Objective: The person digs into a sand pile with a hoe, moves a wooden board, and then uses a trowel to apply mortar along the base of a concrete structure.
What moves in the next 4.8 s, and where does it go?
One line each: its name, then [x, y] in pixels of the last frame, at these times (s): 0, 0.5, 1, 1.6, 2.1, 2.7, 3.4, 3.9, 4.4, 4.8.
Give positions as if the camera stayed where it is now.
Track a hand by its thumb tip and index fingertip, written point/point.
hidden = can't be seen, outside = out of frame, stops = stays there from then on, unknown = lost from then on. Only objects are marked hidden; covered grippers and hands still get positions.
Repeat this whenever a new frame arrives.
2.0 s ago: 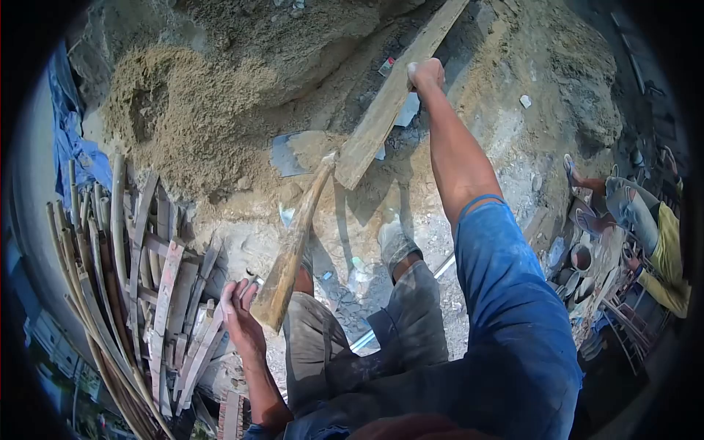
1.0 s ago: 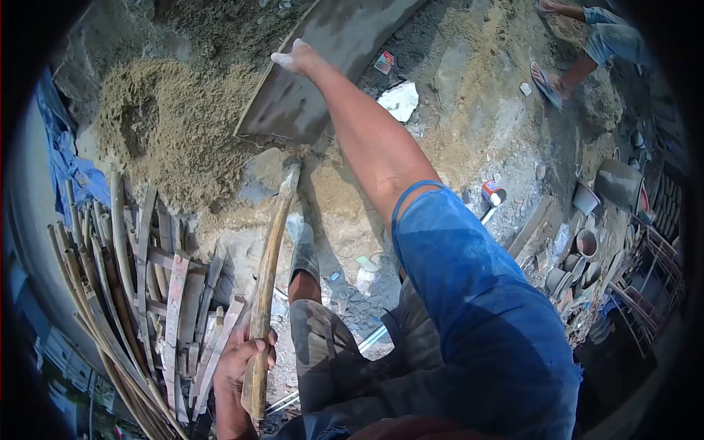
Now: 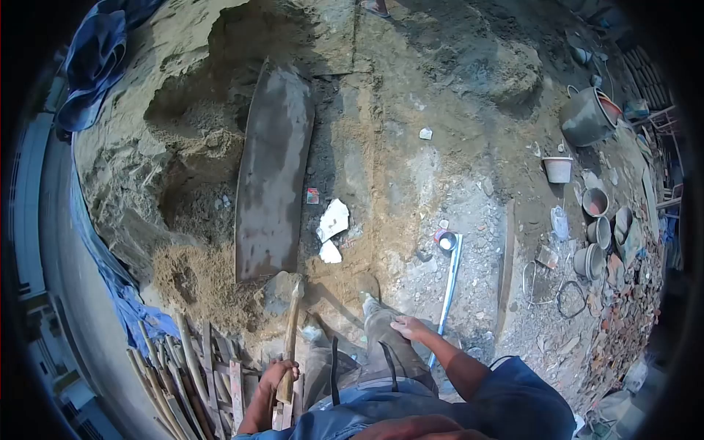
wooden-handled hoe: [293, 319] [366, 313] [421, 307] [452, 335] [463, 329] [455, 354] [446, 371] [440, 359] [450, 343] [451, 294]
left hand: [292, 360]/[295, 363] [343, 393]/[345, 377] [266, 345]/[257, 323] [262, 364]/[261, 353] [230, 291]/[230, 282] [244, 347]/[245, 345] [233, 317]/[235, 313] [223, 315]/[225, 312] [218, 300]/[219, 301] [227, 294]/[229, 291]
right hand: [390, 319]/[396, 314] [383, 279]/[367, 286] [435, 280]/[437, 284] [447, 342]/[447, 343] [472, 324]/[472, 318] [458, 355]/[460, 349] [452, 370]/[453, 363] [450, 355]/[449, 349] [454, 339]/[454, 334] [455, 303]/[452, 299]

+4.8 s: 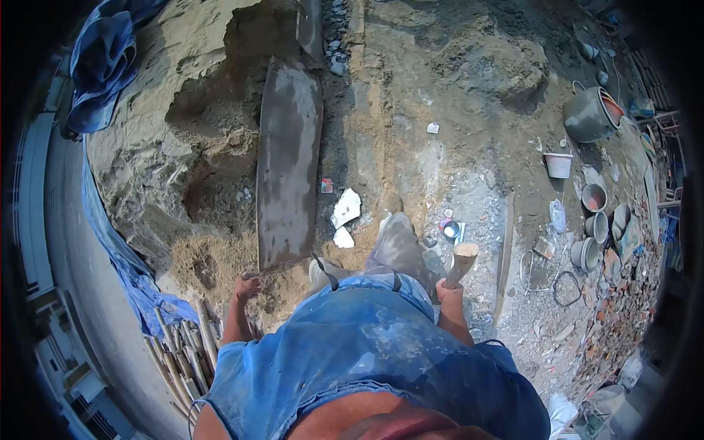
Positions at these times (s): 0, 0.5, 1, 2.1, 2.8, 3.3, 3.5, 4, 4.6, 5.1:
wooden-handled hoe: [453, 278] [475, 218] [480, 168] [365, 53] [326, 70] [335, 35] [339, 15] [343, 25] [347, 22] [351, 31]
left hand: [257, 281]/[258, 278] [324, 172]/[321, 165] [291, 155]/[289, 154] [303, 9]/[313, 20] [300, 95]/[302, 97] [316, 79]/[314, 76] [336, 47]/[333, 48] [360, 45]/[359, 46] [349, 61]/[349, 61] [358, 72]/[357, 73]
right hand: [456, 286]/[454, 283] [480, 194]/[484, 196] [483, 153]/[486, 156] [364, 32]/[365, 33] [331, 70]/[333, 71] [333, 32]/[335, 31] [335, 7]/[336, 7] [340, 24]/[344, 25] [339, 17]/[343, 16] [341, 25]/[345, 25]

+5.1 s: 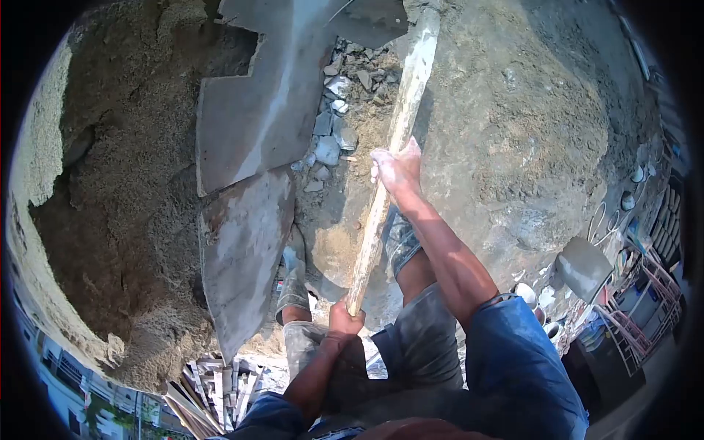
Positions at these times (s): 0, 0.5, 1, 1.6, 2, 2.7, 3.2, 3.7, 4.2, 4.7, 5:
wooden-handled hoe: [394, 148] [365, 130] [321, 87] [324, 138] [305, 145] [313, 258] [346, 194] [307, 212] [315, 298] [302, 258] [305, 283]
left hand: [360, 305]/[359, 290] [343, 271]/[343, 251] [259, 259]/[259, 246] [329, 288]/[323, 275] [300, 290]/[297, 278] [326, 390]/[321, 381] [309, 368]/[304, 360] [308, 351]/[303, 345] [291, 427]/[286, 422] [285, 368]/[286, 356] [295, 394]/[291, 389]
right hand: [378, 138]/[388, 132] [369, 79]/[378, 85] [330, 49]/[337, 51] [330, 70]/[345, 48] [306, 80]/[334, 64] [305, 206]/[324, 195] [329, 195]/[352, 187] [304, 162]/[324, 150] [305, 285]/[315, 273] [300, 209]/[309, 204] [304, 245]/[318, 236]

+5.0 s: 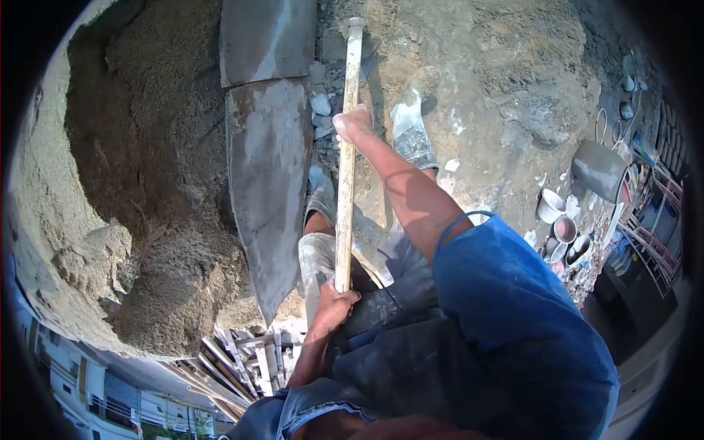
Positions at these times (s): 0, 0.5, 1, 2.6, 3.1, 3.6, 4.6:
wooden-handled hoe: [348, 143] [370, 184] [337, 160] [353, 222] [370, 234] [398, 225] [446, 159]
left hand: [358, 293]/[351, 287] [323, 348]/[325, 341] [365, 299]/[360, 293] [392, 309]/[383, 306] [401, 319]/[394, 312] [444, 312]/[439, 300] [471, 252]/[460, 248]
right hand: [337, 118]/[349, 111] [347, 204]/[353, 202] [323, 138]/[337, 130] [327, 168]/[334, 164] [333, 160]/[334, 160] [357, 167]/[356, 167] [420, 134]/[424, 134]

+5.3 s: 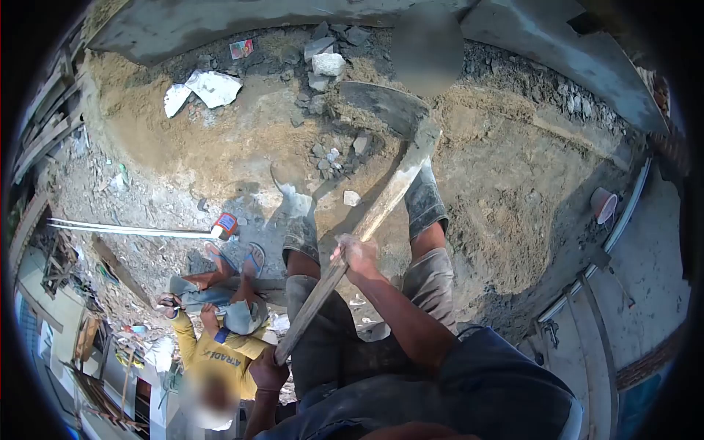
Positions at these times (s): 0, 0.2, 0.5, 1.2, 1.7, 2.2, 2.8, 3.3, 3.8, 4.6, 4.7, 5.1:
wooden-handled hoe: [372, 218] [373, 208] [338, 163] [308, 152] [318, 246] [452, 245] [559, 307] [556, 294] [562, 303] [562, 297] [564, 297] [565, 325]
left hand: [280, 353]/[277, 351] [269, 316]/[267, 312] [271, 270]/[265, 256] [256, 268]/[247, 255] [279, 382]/[275, 376] [336, 379]/[331, 350] [621, 325]/[625, 311] unknown
right hand: [341, 234]/[343, 234] [356, 200]/[354, 204] [342, 134]/[338, 137] [306, 134]/[307, 134] [293, 261]/[298, 262] [447, 203]/[449, 204] [562, 305]/[560, 302] [550, 296]/[548, 297] [558, 310]/[555, 309] [574, 297]/[572, 298] [576, 296]/[574, 297] [584, 323]/[586, 322]

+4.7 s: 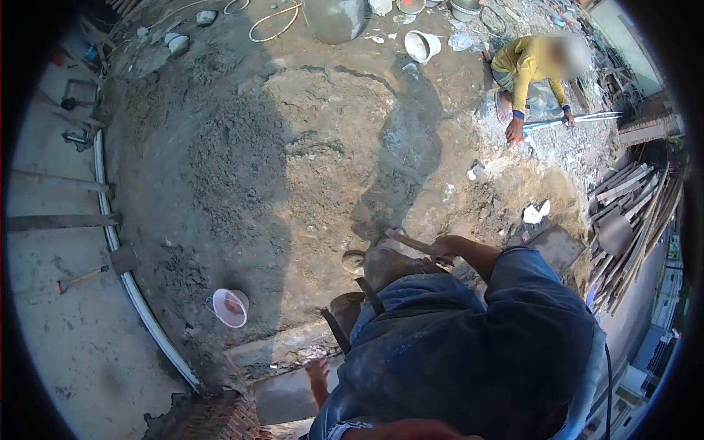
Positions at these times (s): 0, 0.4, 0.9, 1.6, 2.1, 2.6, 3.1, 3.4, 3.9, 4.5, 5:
wooden-handled hoe: [412, 243] [437, 239] [488, 193] [471, 165] [469, 147] [472, 143] [482, 143] [488, 145] [481, 145] [476, 150] [484, 148]
left hand: [319, 354]/[319, 355] [294, 346]/[293, 343] [293, 293]/[294, 291] [316, 268]/[317, 270] [326, 283]/[326, 283] [339, 281]/[338, 282] [333, 282]/[334, 283] [319, 281]/[329, 287] [342, 268]/[343, 269] [340, 269]/[341, 271] [342, 276]/[342, 277]
right hand: [437, 259]/[440, 258] [455, 263]/[457, 266] [481, 197]/[482, 199] [472, 164]/[472, 165] [474, 146]/[475, 147] [492, 140]/[488, 144] [488, 135]/[491, 135] [493, 132]/[496, 136] [494, 146]/[494, 142] [497, 144]/[500, 145] [499, 150]/[502, 150]

